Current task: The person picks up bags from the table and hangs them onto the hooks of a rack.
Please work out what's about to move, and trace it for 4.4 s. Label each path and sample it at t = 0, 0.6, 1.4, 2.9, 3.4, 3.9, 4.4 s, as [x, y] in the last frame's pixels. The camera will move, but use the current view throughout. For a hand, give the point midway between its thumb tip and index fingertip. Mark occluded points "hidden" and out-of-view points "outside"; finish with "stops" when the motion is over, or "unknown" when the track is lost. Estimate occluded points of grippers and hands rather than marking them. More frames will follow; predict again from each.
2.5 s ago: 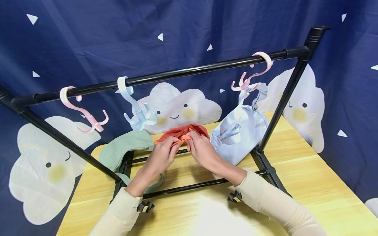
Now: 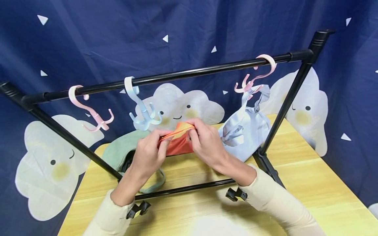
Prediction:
red waist bag with orange strap: [179, 144] [181, 163] [176, 163] [168, 149] [168, 150] [171, 154] [172, 156]
left hand: [170, 136] [167, 135] [153, 134] [132, 112] [131, 112] [132, 117] [133, 122]
right hand: [186, 125] [185, 125] [179, 120] [166, 105] [161, 105] [161, 108] [163, 111]

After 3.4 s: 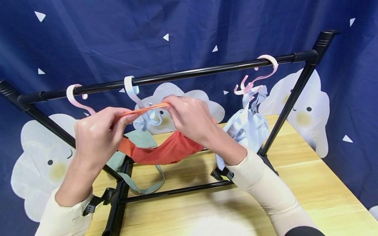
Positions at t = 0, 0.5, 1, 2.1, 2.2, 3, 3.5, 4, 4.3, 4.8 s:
red waist bag with orange strap: [168, 151] [171, 155] [173, 157] [178, 160] [178, 160] [179, 162] [179, 162] [181, 163] [178, 163] [176, 161]
left hand: [131, 113] [131, 118] [133, 122] [141, 124] [141, 124] [145, 126] [147, 130] [146, 135] [145, 137] [141, 138]
right hand: [161, 105] [161, 108] [163, 111] [169, 112] [169, 111] [173, 113] [176, 113] [179, 115] [182, 116] [186, 115]

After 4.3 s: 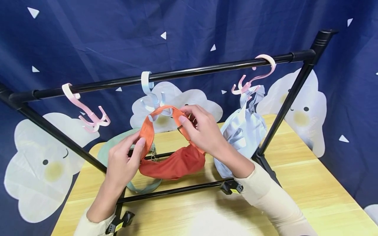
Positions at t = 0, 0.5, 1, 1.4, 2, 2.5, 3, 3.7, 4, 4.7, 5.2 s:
left hand: [142, 136] [137, 138] [133, 144] [130, 150] [131, 157] [130, 160] [130, 162] [130, 167] [131, 170] [134, 174] [132, 178]
right hand: [179, 115] [183, 115] [181, 123] [174, 134] [162, 151] [157, 161] [151, 176] [145, 189] [145, 191] [145, 188] [145, 186]

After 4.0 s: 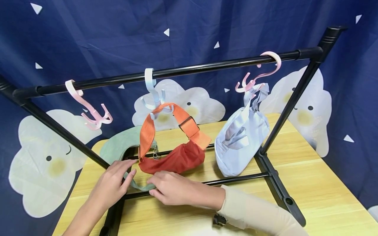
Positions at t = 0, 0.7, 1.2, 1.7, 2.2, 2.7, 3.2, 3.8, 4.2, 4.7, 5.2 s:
green shoulder bag: [123, 142] [123, 142] [123, 142] [123, 142] [123, 142] [123, 142] [123, 142] [124, 140] [125, 140] [129, 141] [132, 143]
left hand: [134, 167] [137, 171] [135, 175] [136, 183] [135, 184] [134, 186] [134, 187] [136, 183] [136, 180] [137, 175] [136, 169]
right hand: [147, 188] [147, 186] [147, 184] [153, 182] [156, 182] [155, 183] [155, 183] [154, 181] [149, 182] [145, 182] [142, 177]

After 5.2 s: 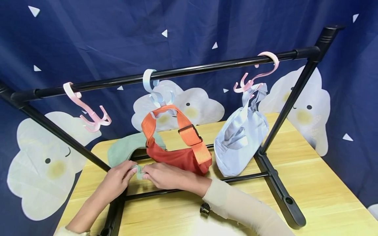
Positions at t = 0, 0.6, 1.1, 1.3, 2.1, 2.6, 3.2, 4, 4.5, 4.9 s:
green shoulder bag: [130, 144] [132, 144] [134, 145] [135, 146] [138, 151] [131, 155] [124, 158] [123, 150] [136, 160] [137, 158]
left hand: [135, 170] [133, 165] [129, 164] [128, 163] [128, 162] [124, 160] [115, 156] [104, 149] [95, 141] [92, 138]
right hand: [142, 178] [141, 173] [140, 169] [140, 168] [140, 160] [138, 158] [137, 152] [135, 142] [131, 132] [127, 126]

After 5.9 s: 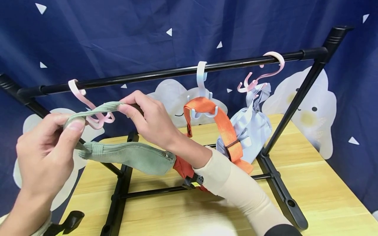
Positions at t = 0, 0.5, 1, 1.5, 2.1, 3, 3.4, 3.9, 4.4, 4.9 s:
green shoulder bag: [133, 156] [133, 156] [132, 157] [133, 157] [136, 156] [138, 155] [139, 155] [141, 156] [141, 158] [143, 161]
left hand: [76, 124] [70, 117] [66, 116] [69, 119] [75, 123] [78, 131] [83, 135] [84, 137] [88, 138] [94, 139]
right hand: [118, 109] [111, 105] [107, 104] [107, 101] [111, 106] [112, 112] [115, 115] [116, 117] [115, 119] [117, 119]

